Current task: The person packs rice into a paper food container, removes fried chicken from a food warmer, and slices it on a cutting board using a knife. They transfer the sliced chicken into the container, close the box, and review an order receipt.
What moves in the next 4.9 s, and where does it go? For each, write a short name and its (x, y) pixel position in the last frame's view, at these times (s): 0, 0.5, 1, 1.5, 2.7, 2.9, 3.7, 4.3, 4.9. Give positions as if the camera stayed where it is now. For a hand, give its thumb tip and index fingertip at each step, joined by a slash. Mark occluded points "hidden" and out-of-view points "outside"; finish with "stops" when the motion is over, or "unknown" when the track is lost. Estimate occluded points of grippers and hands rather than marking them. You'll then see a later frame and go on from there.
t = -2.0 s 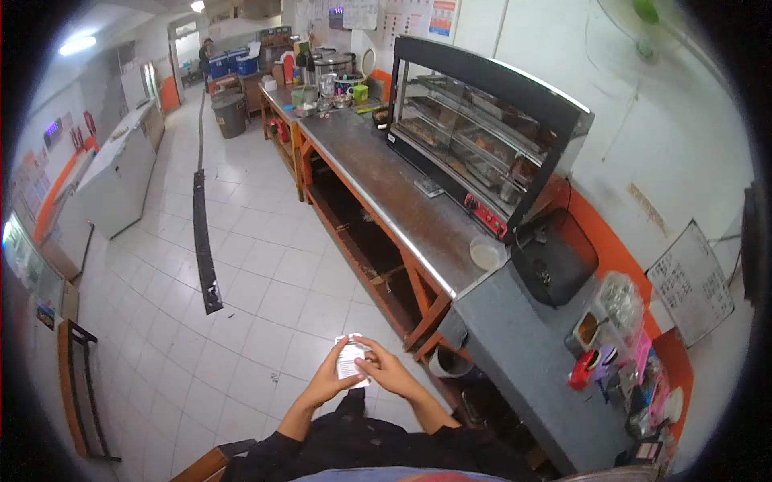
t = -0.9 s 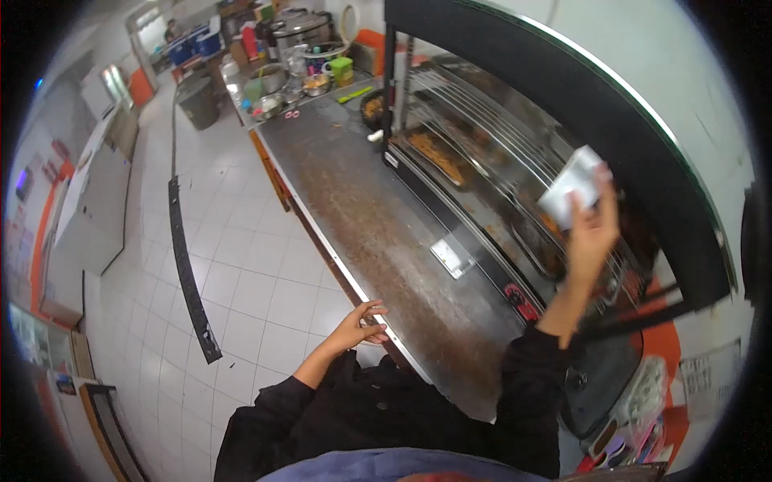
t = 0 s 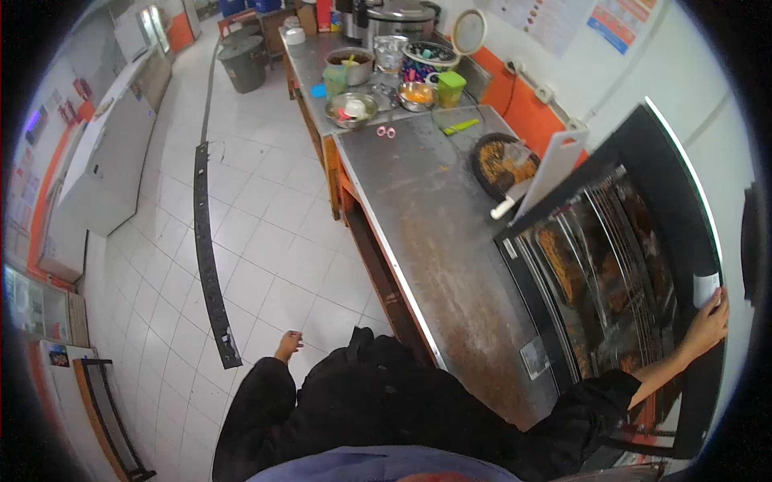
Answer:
white paper receipt: (706, 290) (709, 273) hidden hidden hidden hidden hidden hidden hidden
blue plastic lid: (318, 90) (318, 90) (318, 90) (318, 90) (325, 59) (330, 58) (339, 69) (341, 75) (386, 49)
translucent green plastic container: (335, 81) (335, 81) (335, 81) (335, 81) (335, 81) (335, 81) (335, 82) (338, 87) (380, 67)
lime green tongs: (347, 64) (347, 64) (347, 64) (345, 78) (341, 81) (339, 83) (360, 96) (369, 94) (381, 105)
left hand: (301, 333)/(300, 334) (292, 218)/(292, 222) (257, 252)/(255, 254) (240, 172)/(234, 180) (320, 65)/(327, 48) (324, 63)/(333, 47) (331, 74)/(345, 57) (333, 79)/(348, 61) (380, 53)/(391, 40)
right hand: (717, 293)/(724, 290) (720, 275)/(727, 307) (355, 36)/(354, 31) (353, 68)/(356, 69) (334, 84)/(343, 76) (332, 87)/(340, 78) (342, 93)/(351, 95) (349, 89)/(356, 94) (355, 97)/(363, 101)

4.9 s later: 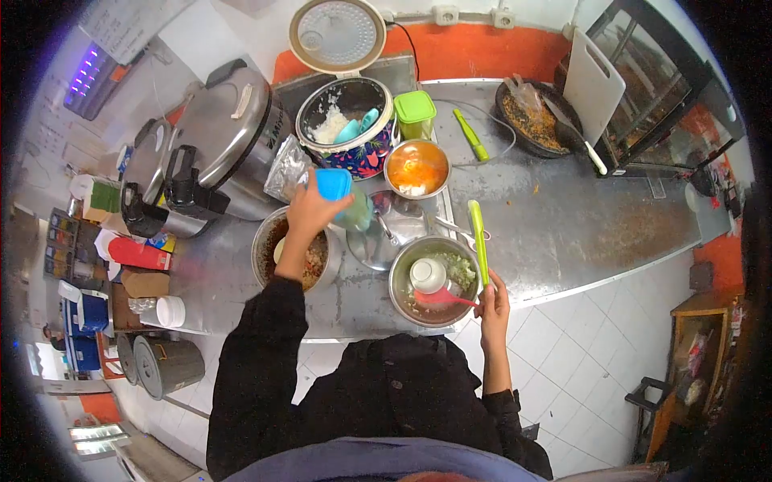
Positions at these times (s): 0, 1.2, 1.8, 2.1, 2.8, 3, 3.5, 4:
blue plastic lid: (333, 183) (316, 186) stops
translucent green plastic container: (351, 208) (329, 200) stops
lime green tongs: (479, 242) (321, 179) stops
steel bowl of vegetables with cup and red spoon: (434, 281) (434, 281) (434, 280) (399, 272) (291, 261) (291, 261) (291, 261) hidden
round steel pot lid: (386, 230) (386, 230) (386, 230) (386, 230) (381, 231) (389, 228) (323, 270) (280, 265)
left hand: (351, 201)/(311, 166) (280, 294)/(256, 297) (272, 298)/(266, 295) (262, 308)/(255, 305) (271, 301)/(261, 298) (275, 301)/(264, 296) (267, 302)/(260, 296) (262, 313)/(270, 308)
right hand: (489, 285)/(486, 272) (462, 225)/(473, 212) (474, 283)/(476, 273) (444, 276)/(450, 263) (342, 234)/(350, 216) (380, 232)/(387, 219) (299, 258)/(305, 248) (257, 266)/(261, 257)

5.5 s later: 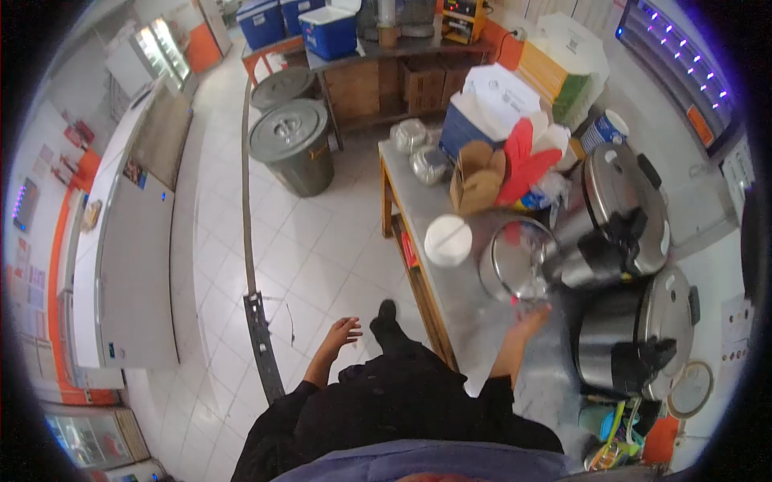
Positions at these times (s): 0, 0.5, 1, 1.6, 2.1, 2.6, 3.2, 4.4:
white and blue paper food box: (492, 111) (482, 100) (500, 110) (502, 121) (513, 52) (513, 257) (458, 454) (556, 407)
large steel rice cooker lid with black handle: (663, 331) (663, 331) (663, 331) (663, 331) (663, 331) (663, 331) (663, 331) (710, 317)
left hand: (354, 319)/(357, 319) (366, 161)/(369, 168) (476, 62)/(483, 61) (475, 88)/(490, 84) (466, 25)/(480, 17) (508, 195)/(498, 206) (528, 368)/(532, 366) unknown
right hand: (551, 305)/(548, 305) (504, 72)/(511, 57) (494, 83)/(493, 77) (508, 78)/(509, 76) (500, 16)/(499, 10) (487, 301)/(508, 338) outside/(428, 477) (669, 396)/(675, 390)

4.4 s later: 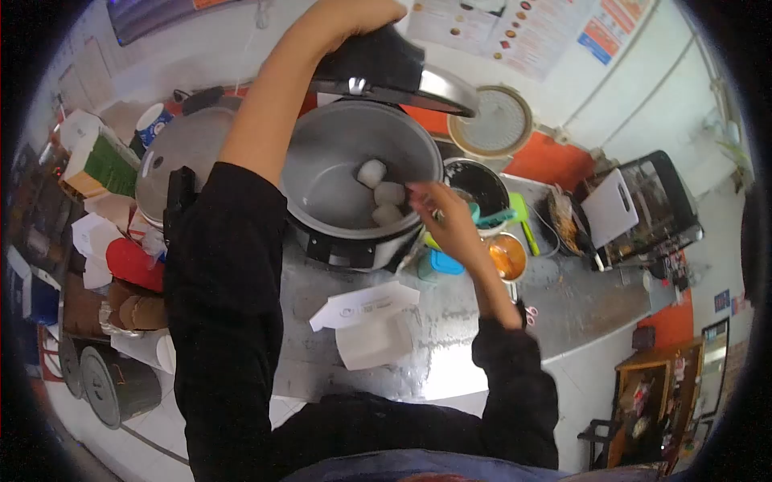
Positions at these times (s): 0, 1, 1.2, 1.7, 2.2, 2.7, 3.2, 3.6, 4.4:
white and blue paper food box: (370, 328) (370, 328) (370, 328) (370, 328) (420, 341) (552, 402) (588, 369) (610, 321) (609, 300)
large steel rice cooker lid with black handle: (386, 75) (388, 78) (364, 141) (356, 160) (362, 165) (366, 158) stops
wrapped white rice ball: hidden (372, 192) (398, 343) (356, 343) (606, 301) stops
clear plastic glove: hidden hidden hidden hidden hidden (567, 212) (567, 212) (571, 209) (598, 215)
left hand: (395, 14)/(385, 6) (390, 16)/(375, 11) (381, 139)/(374, 112) (356, 227)/(347, 203) (354, 221)/(343, 199) (567, 346)/(571, 334) (591, 277)/(588, 270) (568, 211)/(564, 206) (590, 213)/(590, 210)
right hand: (415, 207)/(416, 191) (377, 215)/(381, 171) (408, 363)/(390, 325) (352, 354)/(356, 329) (452, 355)/(459, 348) (553, 426)/(554, 423) (596, 389)/(595, 386) (620, 339)/(616, 338) (619, 317)/(618, 320)

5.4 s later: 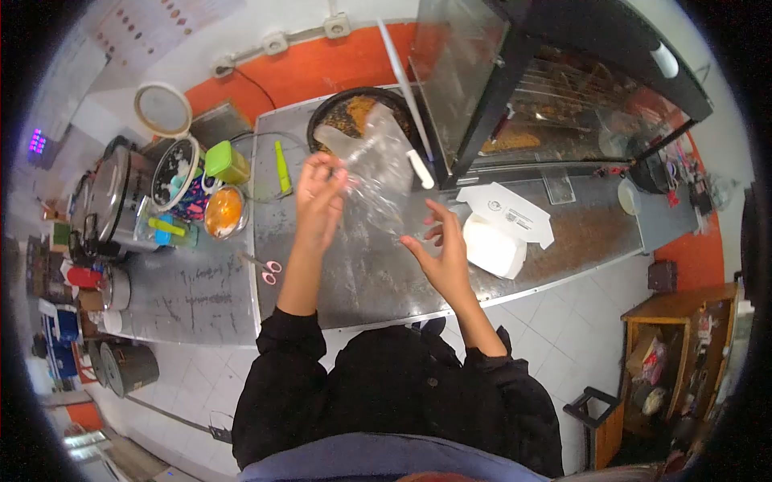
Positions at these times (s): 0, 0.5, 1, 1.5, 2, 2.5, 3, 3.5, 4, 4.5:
clear plastic glove: (375, 163) (358, 213) (388, 240) (313, 181) (385, 277) (322, 171) (323, 141) stops
left hand: (342, 175)/(328, 158) (322, 240)/(304, 223) (364, 241)/(365, 238) (289, 182)/(294, 184) (373, 280)/(372, 273) (328, 412)/(328, 412) (305, 451)/(311, 447) (209, 397)/(217, 400) (165, 394)/(166, 397) (95, 266)/(93, 261)
right hand: (412, 234)/(426, 216) (400, 247)/(405, 244) (403, 275)/(406, 270) (423, 292)/(425, 286) (382, 287)/(379, 276) (318, 182)/(313, 175) (216, 308)/(211, 302) (139, 281)/(145, 280) (93, 275)/(95, 274) (92, 266)/(93, 265)

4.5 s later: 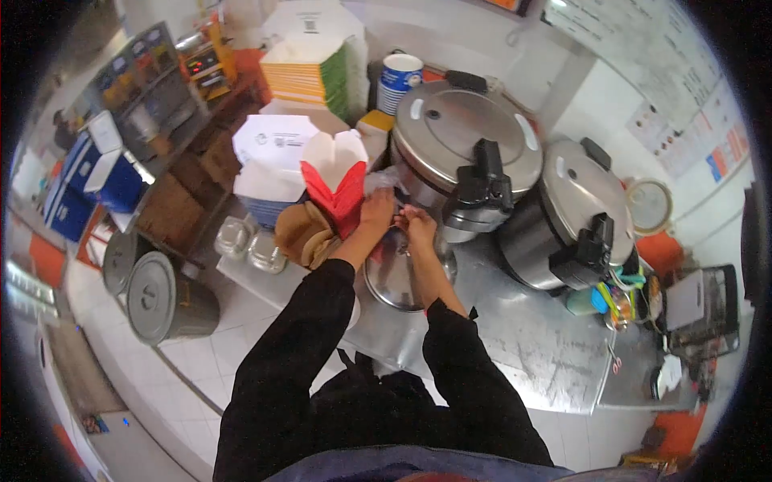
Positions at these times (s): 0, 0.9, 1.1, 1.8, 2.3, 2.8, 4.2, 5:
clear plastic glove: (384, 187) (550, 363) (588, 437) outside (630, 481) (648, 457) (702, 360) (715, 346)
white plastic cutting board: (684, 301) (684, 301) (684, 301) (684, 301) (684, 301) (684, 301) (684, 301) (693, 320)
sliding glass door of food warmer: (694, 335) (694, 335) (694, 335) (694, 335) (694, 335) (694, 335) (703, 337) (715, 350)
left hand: (388, 204)/(388, 191) (503, 323)/(521, 327) (560, 448)/(579, 413) outside (616, 479)/(616, 474) (641, 457)/(636, 457) (703, 338)/(701, 336) (712, 312)/(708, 311)
right hand: (408, 208)/(406, 206) (595, 365)/(593, 359) (613, 437)/(612, 434) outside outside (642, 461)/(638, 467) (701, 346)/(702, 346) (716, 334)/(718, 329)

